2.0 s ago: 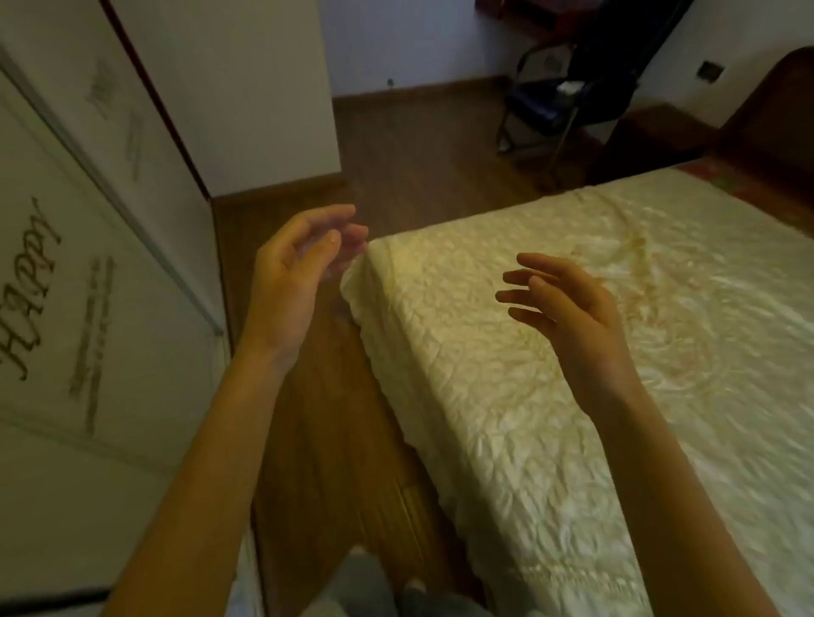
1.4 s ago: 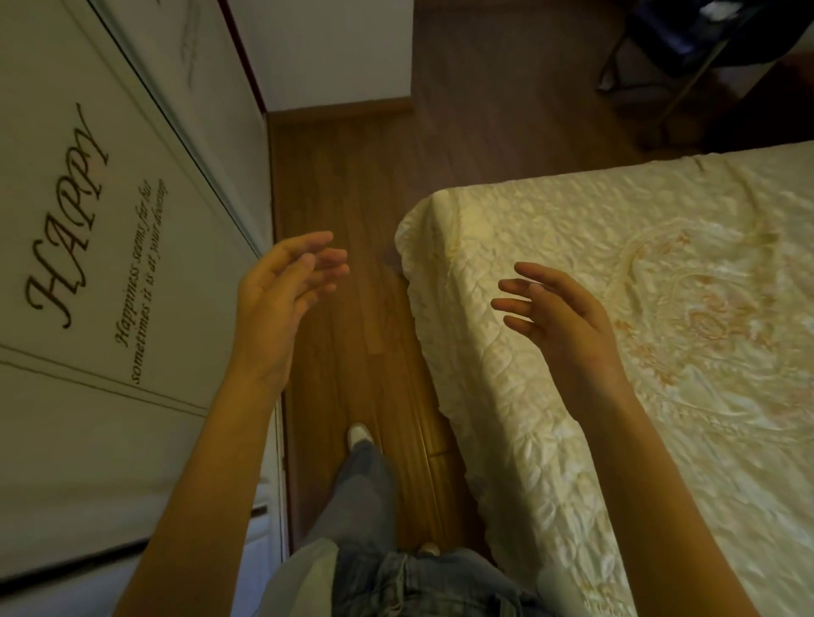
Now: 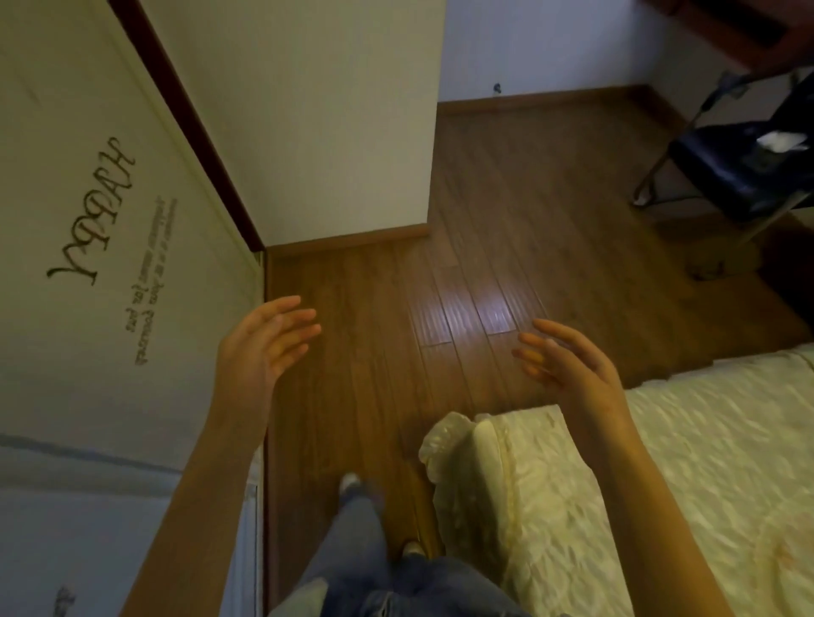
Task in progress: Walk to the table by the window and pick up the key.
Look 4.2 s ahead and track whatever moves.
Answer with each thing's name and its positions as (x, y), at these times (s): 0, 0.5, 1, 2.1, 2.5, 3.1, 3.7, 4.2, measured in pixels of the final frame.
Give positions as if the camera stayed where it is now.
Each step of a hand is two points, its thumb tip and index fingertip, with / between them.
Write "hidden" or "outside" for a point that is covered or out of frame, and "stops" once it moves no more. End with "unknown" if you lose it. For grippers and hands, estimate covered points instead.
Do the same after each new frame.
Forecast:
left hand: (279, 310)/(300, 297) (326, 92)/(342, 85) (442, 48)/(455, 47) outside outside outside outside outside
right hand: (543, 340)/(531, 321) (497, 136)/(493, 121) (562, 100)/(559, 83) outside outside outside outside outside

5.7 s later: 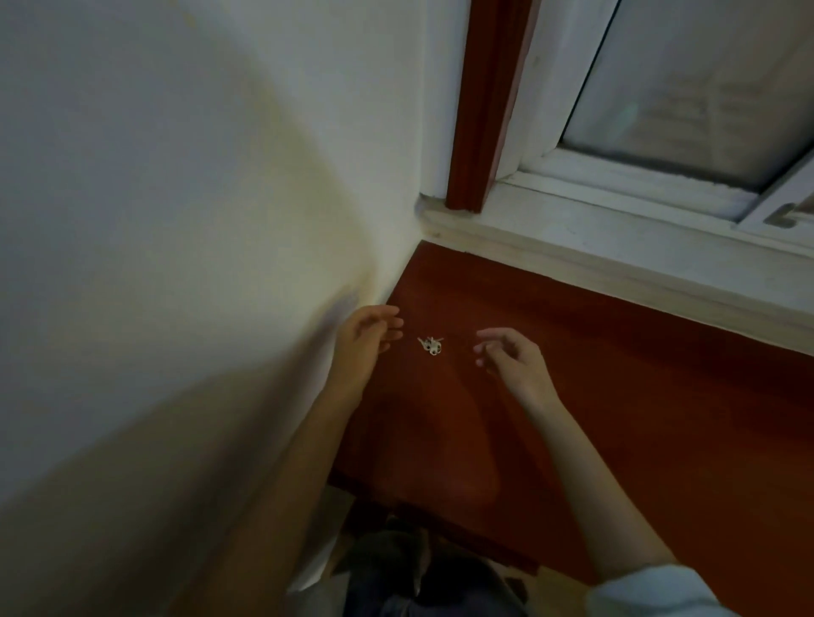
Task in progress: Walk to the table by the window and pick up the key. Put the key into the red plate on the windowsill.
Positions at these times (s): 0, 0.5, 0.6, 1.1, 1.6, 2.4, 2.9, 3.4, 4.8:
small metal key on a ring: (426, 343) (426, 343) (426, 343) (426, 343) (426, 343) (433, 346) (435, 352) hidden outside
bunch of shiny silver keys: (435, 347) (435, 347) (435, 347) (434, 344) (445, 350) (464, 344) (481, 351) (498, 338) outside
left hand: (381, 323)/(399, 314) (397, 338)/(411, 330) (394, 342)/(407, 332) (386, 350)/(401, 340) (379, 348)/(392, 336) (420, 347)/(422, 340) (430, 346)/(431, 345) (439, 300)/(442, 287) outside
right hand: (489, 342)/(473, 335) (452, 339)/(446, 328) (447, 343)/(444, 329) (427, 350)/(429, 333) (440, 355)/(439, 346) (462, 350)/(458, 340) (476, 356)/(475, 343) (503, 338)/(498, 323) outside

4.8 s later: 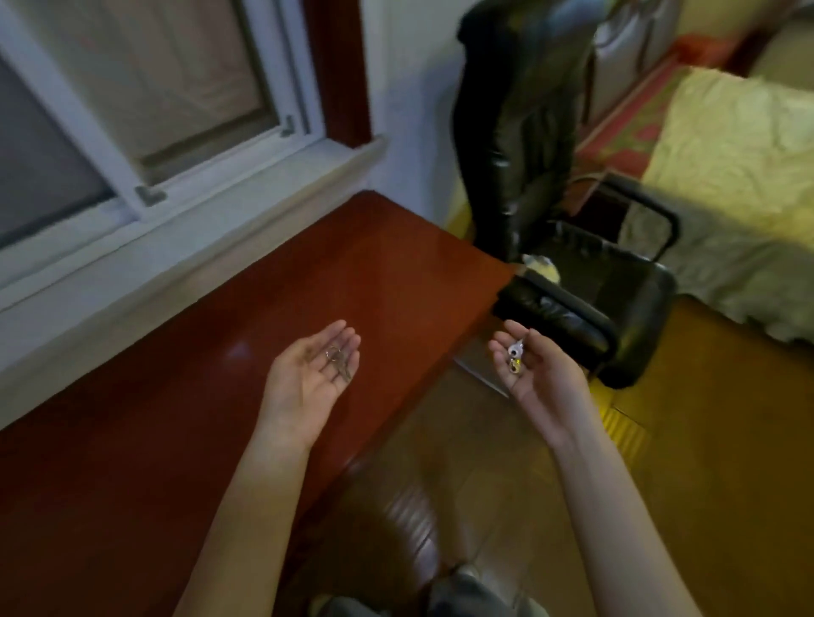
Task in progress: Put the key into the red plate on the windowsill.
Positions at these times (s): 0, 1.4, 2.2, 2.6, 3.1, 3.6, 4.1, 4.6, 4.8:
small metal key on a ring: (338, 360) outside outside outside outside outside outside outside outside
bunch of shiny silver keys: (515, 356) outside outside outside outside outside outside outside outside
left hand: (328, 339)/(347, 326) outside outside outside outside outside outside outside outside
right hand: (524, 331)/(502, 324) outside outside outside outside outside outside outside outside

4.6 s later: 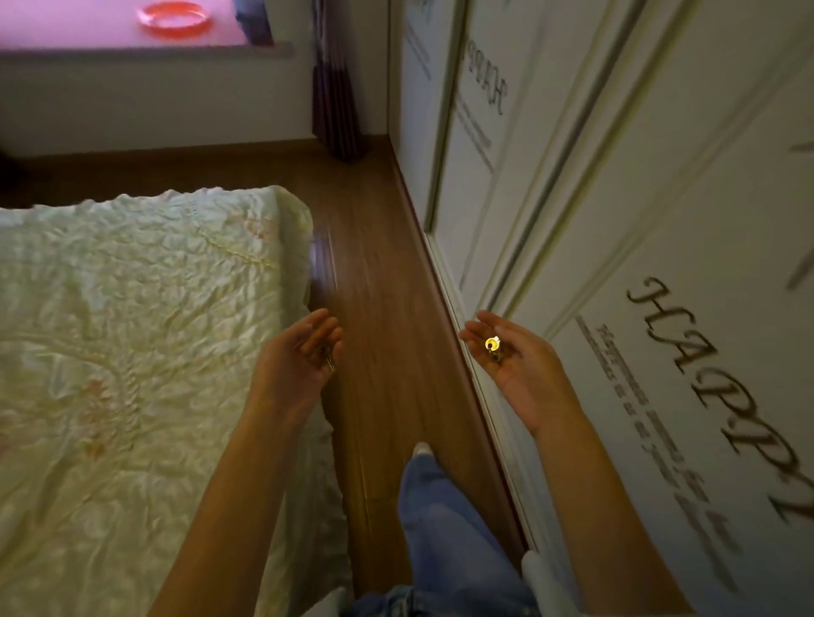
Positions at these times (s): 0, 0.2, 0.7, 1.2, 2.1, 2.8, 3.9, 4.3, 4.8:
small metal key on a ring: (327, 359) (340, 248) (326, 148) (286, 52) outside outside outside outside outside
bunch of shiny silver keys: (493, 346) (479, 236) (432, 133) (374, 46) outside outside outside outside outside
left hand: (317, 323)/(331, 311) (330, 228)/(339, 215) (317, 137)/(323, 128) (285, 48)/(287, 40) outside outside outside outside outside
right hand: (492, 325)/(475, 316) (477, 219)/(461, 215) (429, 123)/(417, 119) (373, 39)/(364, 37) outside outside outside outside outside

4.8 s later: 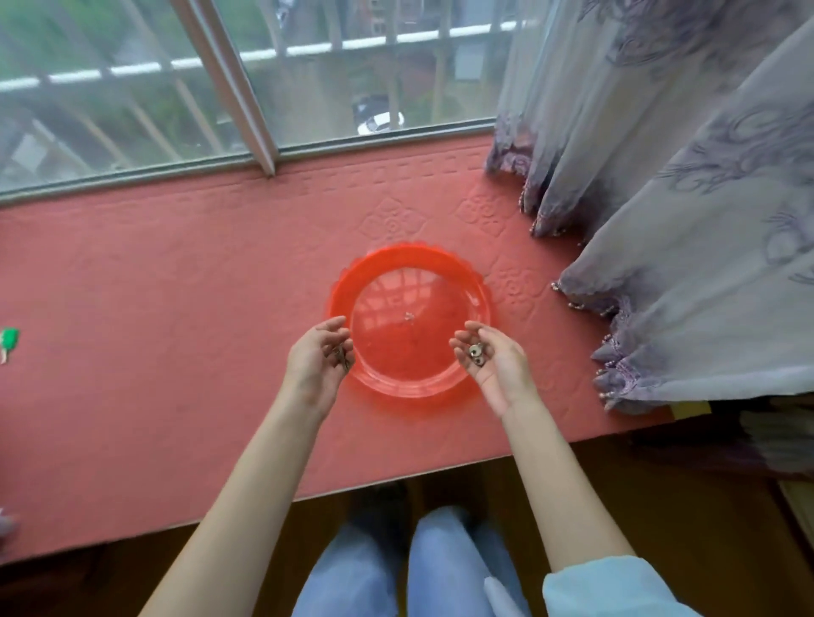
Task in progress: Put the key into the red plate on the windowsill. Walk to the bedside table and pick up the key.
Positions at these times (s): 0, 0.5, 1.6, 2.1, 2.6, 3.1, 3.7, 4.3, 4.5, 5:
small metal key on a ring: (341, 356) (371, 340) hidden (393, 350) (393, 353) (393, 353) (393, 353) hidden hidden hidden
bunch of shiny silver keys: (477, 354) (442, 340) (413, 354) (410, 354) (412, 355) (412, 355) (412, 355) hidden hidden hidden
left hand: (339, 341)/(347, 322) (372, 333)/(376, 314) (394, 352)/(397, 346) (395, 354)/(395, 342) (382, 330)/(393, 321) (392, 250)/(405, 231) (562, 297)/(602, 287) outside outside unknown
right hand: (476, 333)/(464, 326) (438, 334)/(429, 319) (410, 350)/(404, 347) (413, 357)/(410, 340) (443, 341)/(433, 331) (637, 329)/(631, 304) outside unknown

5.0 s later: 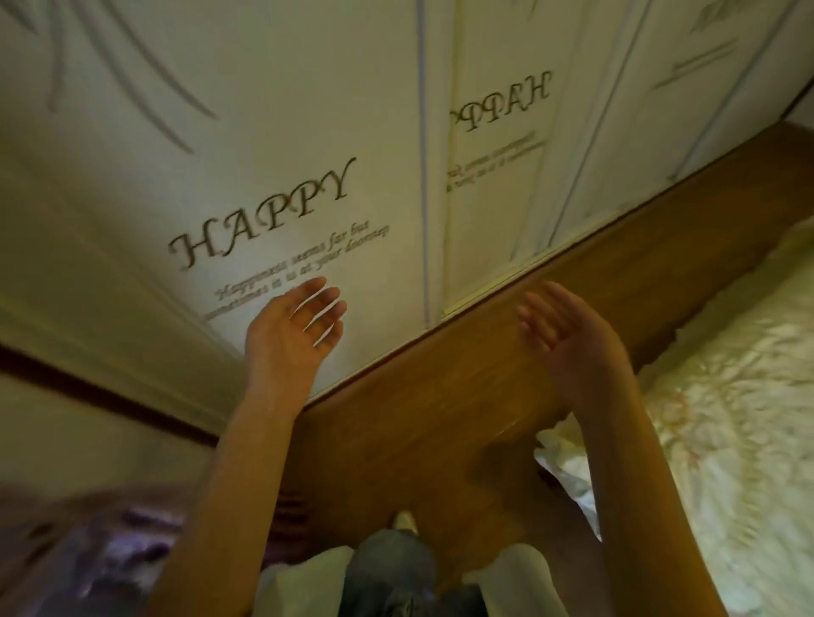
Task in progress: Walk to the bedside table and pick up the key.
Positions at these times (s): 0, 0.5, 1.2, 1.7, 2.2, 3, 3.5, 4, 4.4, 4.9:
left hand: (294, 291)/(327, 282) (491, 157)/(514, 155) (671, 34)/(693, 31) outside outside outside outside outside outside outside
right hand: (558, 295)/(538, 284) (700, 212)/(683, 199) outside outside outside outside outside outside outside outside

